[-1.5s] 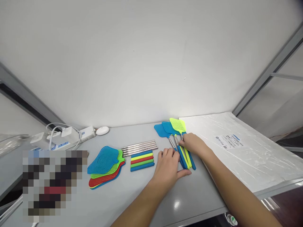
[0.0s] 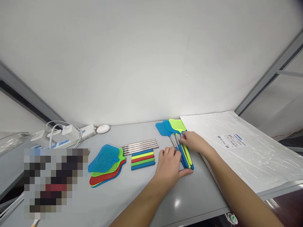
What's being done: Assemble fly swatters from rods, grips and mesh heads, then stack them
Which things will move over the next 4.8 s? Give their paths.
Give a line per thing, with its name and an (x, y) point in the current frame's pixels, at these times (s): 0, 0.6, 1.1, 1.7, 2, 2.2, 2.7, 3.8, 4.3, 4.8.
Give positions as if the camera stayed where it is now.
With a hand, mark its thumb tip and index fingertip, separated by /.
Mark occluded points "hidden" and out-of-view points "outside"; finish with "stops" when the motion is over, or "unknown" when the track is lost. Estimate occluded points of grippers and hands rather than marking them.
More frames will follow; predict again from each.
telescopic metal rod: (139, 143) (139, 143) (138, 147) (138, 135) (173, 123) (184, 128) (182, 138) (165, 167) (169, 157) (156, 153)
blue handle grip: (143, 165) (143, 165) (135, 176) (137, 180) (131, 183) (137, 142) (156, 170) (156, 175) (159, 170) (154, 169)
left hand: (193, 171)/(181, 162) (162, 169)/(154, 163) (137, 185)/(136, 175) (134, 184)/(136, 183) (136, 176)/(138, 167) (139, 124)/(145, 121) (165, 169)/(165, 166) (166, 175)/(164, 169) (149, 165)/(152, 150) (154, 146)/(163, 153)
right hand: (184, 139)/(184, 142) (175, 138)/(180, 144) (131, 149)/(135, 148) (137, 136)/(137, 136) (174, 122)/(173, 122) (188, 125)/(186, 124) (184, 134)/(184, 133) (164, 168)/(163, 173) (165, 159)/(168, 166) (158, 175)/(160, 170)

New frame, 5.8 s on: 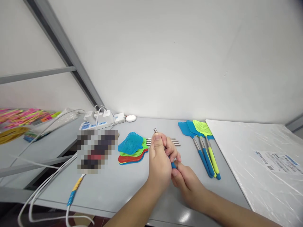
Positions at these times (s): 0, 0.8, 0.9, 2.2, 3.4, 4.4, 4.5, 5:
telescopic metal rod: (163, 146) (164, 168) (164, 166) (113, 182) (185, 150) (186, 158) (184, 159) (183, 161)
blue handle grip: (174, 166) hidden hidden (113, 218) (177, 167) (177, 175) (175, 175) (173, 178)
blue mesh swatter head: (132, 144) (132, 144) (132, 144) (128, 145) (214, 123) (201, 129) (202, 129) (207, 131)
left hand: (157, 132)/(166, 145) (165, 159)/(167, 170) (164, 158)/(166, 169) (112, 176)/(122, 166) (188, 141)/(193, 147) (188, 150)/(192, 162) (189, 151)/(189, 163) (189, 153)/(192, 166)

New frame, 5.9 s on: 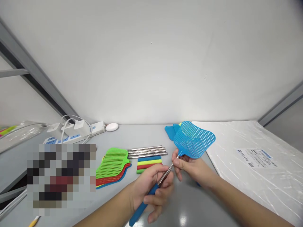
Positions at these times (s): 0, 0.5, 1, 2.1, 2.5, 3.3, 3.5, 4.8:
telescopic metal rod: (164, 178) (171, 167) (168, 173) (183, 154) (179, 145) (192, 134) (192, 134) (158, 137)
blue handle grip: (144, 205) (148, 203) (141, 215) (132, 179) (121, 171) hidden hidden (66, 140)
blue mesh swatter head: (194, 139) (199, 130) (197, 130) (253, 123) (255, 113) (281, 115) (286, 117) (274, 131)
left hand: (168, 166)/(164, 184) (171, 163)/(170, 180) (173, 164)/(173, 180) (170, 163)/(161, 170) (163, 156)/(155, 163) (146, 145)/(136, 150) (143, 144)/(133, 149) (109, 130)/(108, 144)
right hand: (174, 160)/(172, 162) (182, 146)/(180, 150) (175, 156)/(174, 163) (184, 147)/(178, 154) (197, 134)/(191, 138) (217, 124)/(210, 129) (220, 122)/(213, 129) (205, 128)/(198, 133)

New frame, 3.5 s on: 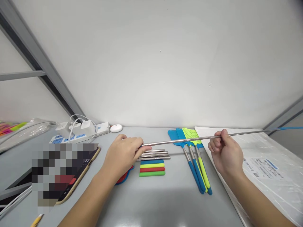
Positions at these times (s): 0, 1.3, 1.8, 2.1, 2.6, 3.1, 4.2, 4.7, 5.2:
telescopic metal rod: (196, 139) (163, 140) (214, 146) (211, 143) (220, 152) (201, 143) (188, 144) (179, 140) (172, 140)
blue handle grip: hidden (77, 139) (121, 146) (130, 146) (150, 157) (128, 145) (128, 146) (121, 142) (120, 143)
blue mesh swatter head: (294, 128) (282, 141) hidden hidden hidden (284, 141) (261, 141) (258, 137) (238, 135)
left hand: (148, 146)/(137, 151) (116, 131)/(114, 144) (147, 144)/(148, 147) (130, 135)/(132, 143) (153, 149)/(156, 156) (128, 137)/(123, 150) (130, 137)/(130, 147) (123, 134)/(123, 143) (122, 135)/(123, 144)
right hand: (226, 129)/(218, 135) (210, 134)/(203, 138) (201, 139)/(195, 144) (204, 135)/(199, 140) (190, 149)/(187, 154) (195, 142)/(192, 141) (194, 143)/(191, 143) (204, 137)/(196, 138) (214, 132)/(203, 132)

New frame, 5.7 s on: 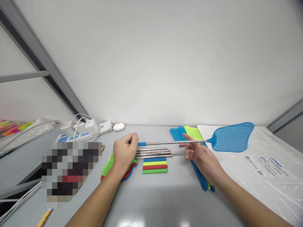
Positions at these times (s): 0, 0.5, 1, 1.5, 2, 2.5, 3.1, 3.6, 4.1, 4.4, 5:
telescopic metal rod: (173, 143) (169, 140) (169, 142) (175, 150) (187, 149) (218, 152) (210, 149) (199, 151) (200, 151) (199, 150) (197, 150)
blue handle grip: (134, 144) (134, 145) (132, 146) (157, 154) (174, 156) (211, 177) (216, 171) (204, 172) stops
blue mesh swatter head: (232, 137) (227, 132) (229, 137) (218, 141) (219, 128) (220, 122) (199, 126) (196, 132) (196, 133) (192, 133) (189, 133)
left hand: (136, 135)/(131, 148) (136, 136)/(131, 149) (134, 137)/(131, 149) (160, 147)/(154, 162) (179, 153)/(174, 162) (217, 156)/(212, 171) (211, 162)/(202, 171) (215, 194)/(197, 187) (214, 193)/(199, 188) (213, 191)/(199, 187) (215, 191)/(200, 182)
right hand: (195, 143)/(184, 141) (223, 134)/(222, 142) (219, 137)/(219, 148) (205, 144)/(204, 155) (209, 130)/(213, 141) (210, 126)/(216, 140) (198, 138)/(206, 150) (196, 143)/(199, 152) (198, 140)/(203, 151) (197, 143)/(200, 151) (196, 143)/(200, 152)

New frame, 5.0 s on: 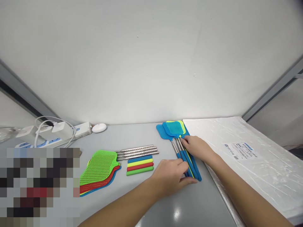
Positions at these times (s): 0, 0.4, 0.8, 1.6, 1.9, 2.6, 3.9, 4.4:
neon yellow fly swatter: (182, 143) (182, 142) (186, 143) (189, 144) (189, 143) (188, 145) (183, 144) (183, 145)
left hand: (198, 183)/(185, 176) (200, 187)/(190, 157) (197, 183)/(189, 158) (194, 181)/(189, 158) (192, 180)/(189, 160) (193, 178)/(188, 162) (194, 183)/(187, 161) (198, 189)/(188, 159)
right hand: (181, 138)/(185, 147) (182, 139)/(188, 147) (185, 142)/(190, 145) (186, 145)/(189, 147) (187, 143)/(191, 145) (186, 143)/(191, 147) (185, 149)/(184, 147) (187, 149)/(184, 144)

